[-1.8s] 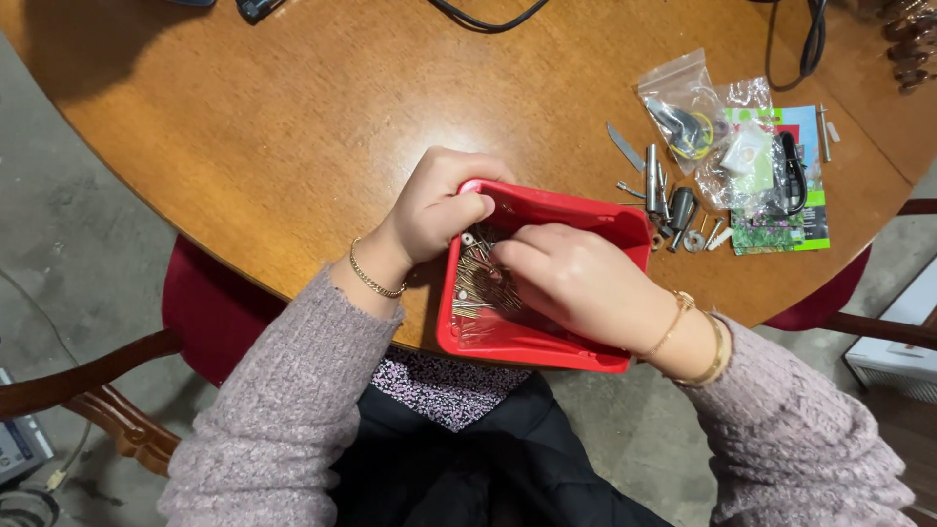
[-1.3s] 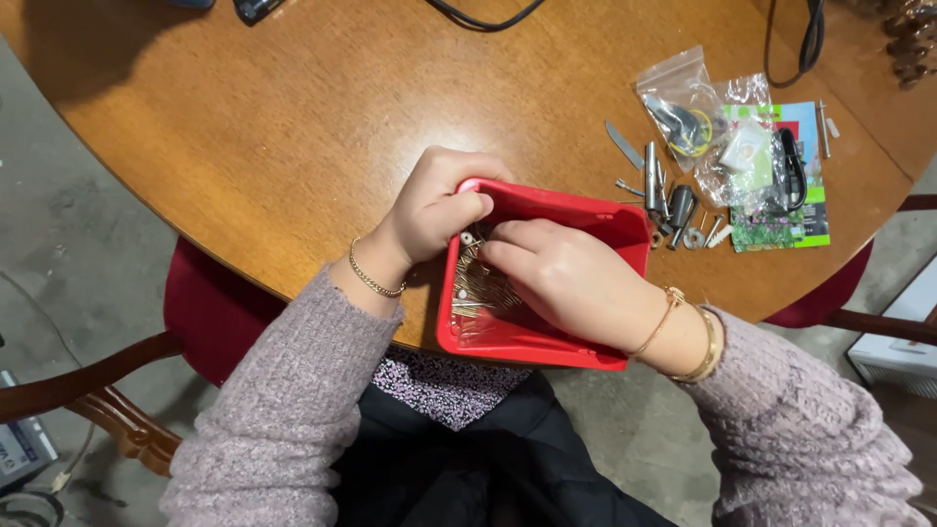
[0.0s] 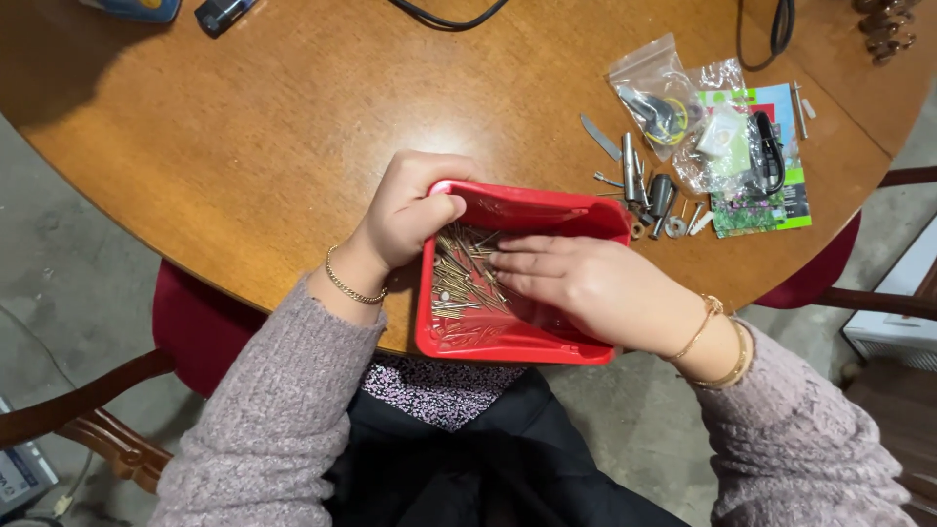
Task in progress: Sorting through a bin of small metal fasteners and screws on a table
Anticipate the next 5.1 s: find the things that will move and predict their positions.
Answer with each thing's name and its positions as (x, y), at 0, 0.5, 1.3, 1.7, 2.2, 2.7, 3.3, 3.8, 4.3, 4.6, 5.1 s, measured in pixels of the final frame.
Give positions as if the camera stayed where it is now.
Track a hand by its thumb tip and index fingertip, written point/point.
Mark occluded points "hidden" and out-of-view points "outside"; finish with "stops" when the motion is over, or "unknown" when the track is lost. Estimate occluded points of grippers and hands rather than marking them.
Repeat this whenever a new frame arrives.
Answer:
red plastic bin: (523, 274) (522, 274) (520, 275) (521, 275) (521, 276) (519, 277) (520, 280) (505, 289) (504, 288) (506, 287) (512, 275)
thick silver metal rod: (630, 167) (630, 167) (630, 167) (630, 167) (630, 167) (630, 167) (630, 167) (630, 167) (626, 156) (623, 155) (574, 256)
left hand: (459, 207)/(487, 205) (461, 208)/(486, 207) (460, 208)/(485, 206) (459, 209)/(488, 204) (459, 209)/(488, 206) (461, 211)/(488, 205) (456, 214)/(480, 206) (443, 220)/(464, 210) (446, 220)/(465, 208) (447, 218)/(469, 207) (449, 211)/(475, 205)
right hand: (534, 285)/(497, 281) (529, 292)/(502, 289) (490, 277)/(456, 259) (503, 273)/(475, 259) (554, 286)/(521, 287) (575, 290)/(553, 291) (619, 283)/(576, 287) (660, 203)/(671, 198) (615, 174)/(640, 186) (613, 171)/(638, 188) (572, 274)/(585, 281)

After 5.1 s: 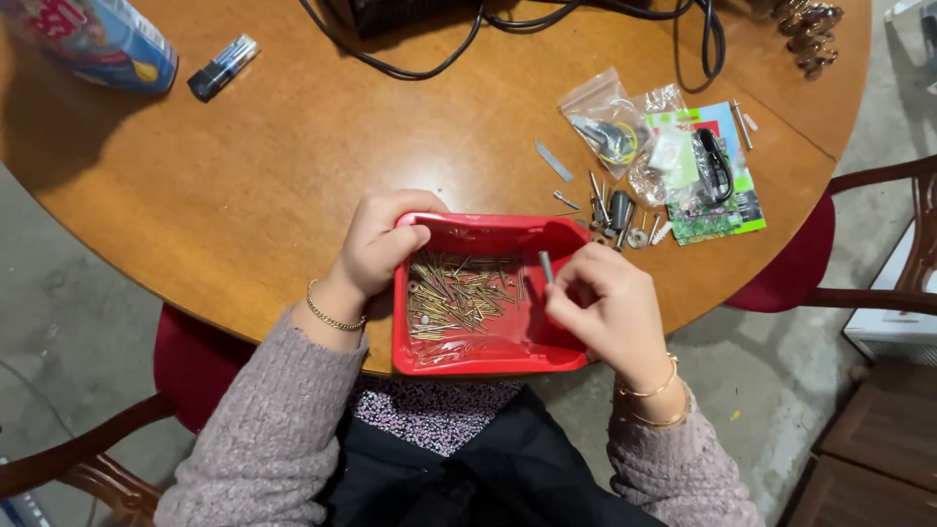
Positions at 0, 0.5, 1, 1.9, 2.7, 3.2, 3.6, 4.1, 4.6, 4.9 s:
thick silver metal rod: (548, 271) (530, 273) (523, 288) stops
dark grey cylindrical socket: (619, 209) (619, 209) (619, 209) (618, 205) (533, 285) (531, 283) (537, 273) stops
slim silver metal rod: (599, 199) (599, 199) (599, 199) (599, 199) (599, 199) (599, 199) (599, 199) (599, 199) (600, 188) (567, 264)
right hand: (547, 289)/(560, 294) (532, 285)/(557, 299) (568, 278)/(569, 274) (607, 214)/(627, 179) (550, 277)/(549, 265) (539, 302)/(537, 271) (567, 267)/(566, 255) (594, 213)/(614, 219) (601, 205)/(616, 213) (577, 286)/(585, 292)

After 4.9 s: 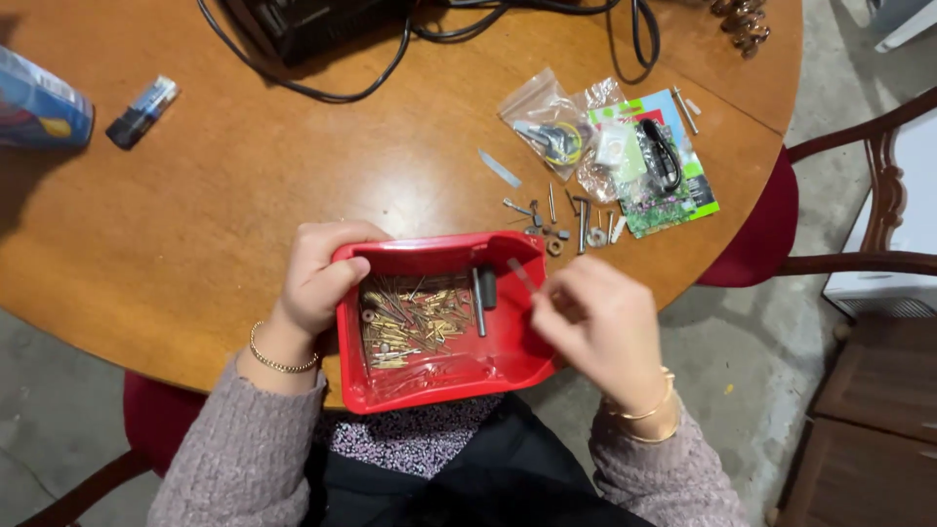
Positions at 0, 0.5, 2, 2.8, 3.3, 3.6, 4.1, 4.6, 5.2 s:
slim silver metal rod: (523, 275) (491, 289) (495, 303) (489, 308) stops
brown ring washer: (553, 246) (553, 246) (553, 246) (553, 246) (553, 246) (558, 244) (516, 295) (456, 303) (401, 311)
right hand: (537, 295)/(545, 301) (504, 309)/(521, 309) (507, 305)/(504, 300) (575, 233)/(578, 220) (556, 264)/(564, 244) (551, 256)/(568, 242) (507, 305)/(518, 284) (418, 327)/(413, 301) (530, 297)/(526, 285)

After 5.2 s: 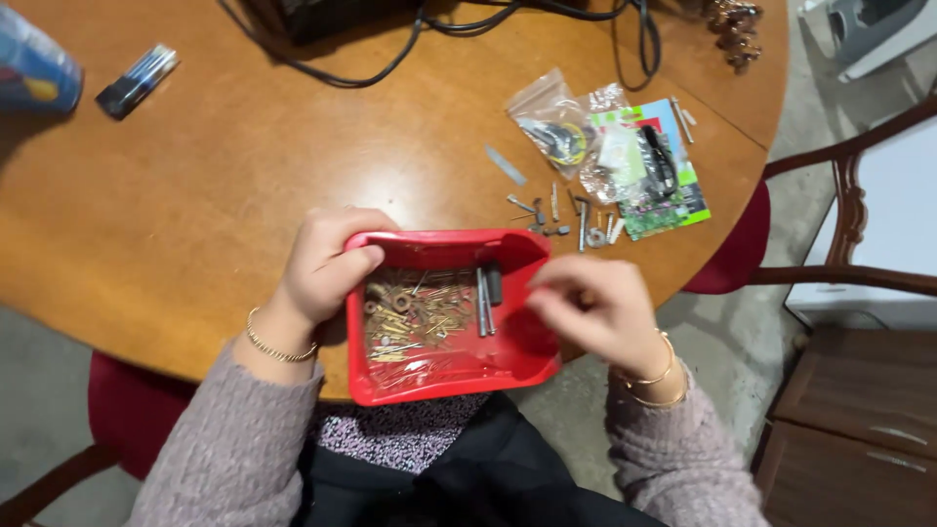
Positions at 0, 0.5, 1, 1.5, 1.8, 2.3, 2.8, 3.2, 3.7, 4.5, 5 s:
small silver screw: (555, 202) (555, 202) (554, 195) (555, 202) (535, 249) (435, 319) hidden hidden hidden hidden hidden
right hand: (533, 291)/(529, 279) (547, 227)/(550, 215) (559, 204)/(572, 208) (561, 204)/(573, 209) (540, 260)/(545, 262) (455, 309)/(461, 304) (437, 291)/(442, 284) (594, 206)/(596, 196) (539, 183)/(543, 175) (536, 215)/(554, 217) (563, 252)/(574, 253)

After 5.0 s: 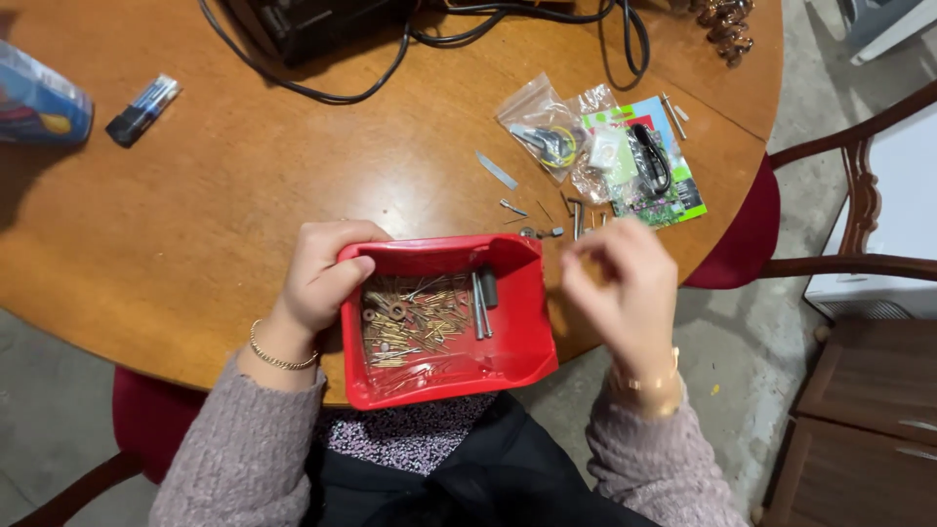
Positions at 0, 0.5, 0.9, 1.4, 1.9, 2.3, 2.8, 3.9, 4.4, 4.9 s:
small grey grinding bit: (520, 238) (509, 261) (500, 281) stops
small grey grinding bit: (556, 231) (556, 231) (556, 231) (555, 231) (554, 235) (559, 240) (506, 284) stops
right hand: (554, 258)/(565, 258) (503, 277)/(515, 279) (534, 284)/(529, 279) (560, 237)/(560, 224) (559, 240)/(560, 230) (558, 248)/(558, 238) (513, 295)/(513, 288) (613, 215)/(618, 206) (535, 284)/(522, 279) (464, 309)/(466, 317)

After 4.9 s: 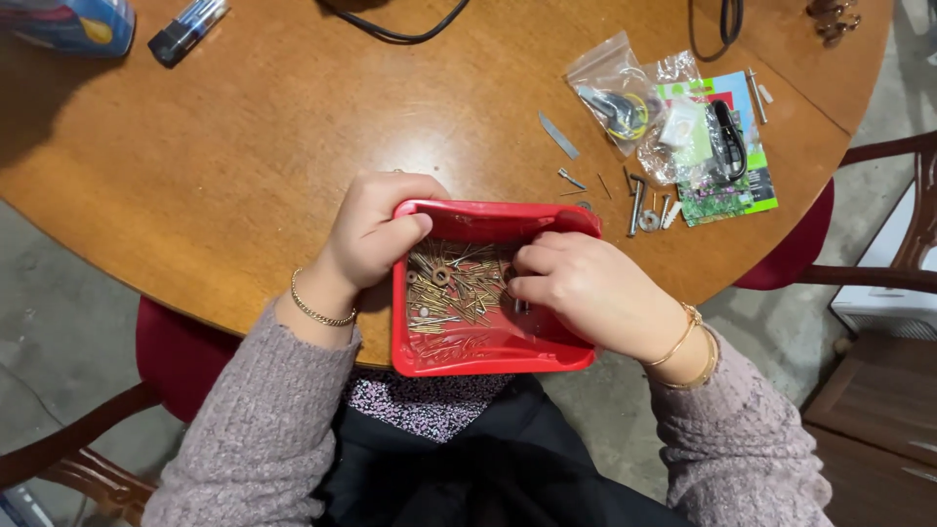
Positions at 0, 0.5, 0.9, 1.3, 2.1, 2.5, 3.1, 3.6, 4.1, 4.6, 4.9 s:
right hand: (517, 282)/(515, 291) (534, 283)/(523, 290) (555, 280)/(540, 281) (536, 282)/(525, 283) (531, 285)/(523, 288) (537, 285)/(527, 292) (661, 231)/(657, 226) (609, 198)/(620, 201) (623, 199)/(626, 200) (491, 271)/(493, 268) (527, 271)/(520, 257)

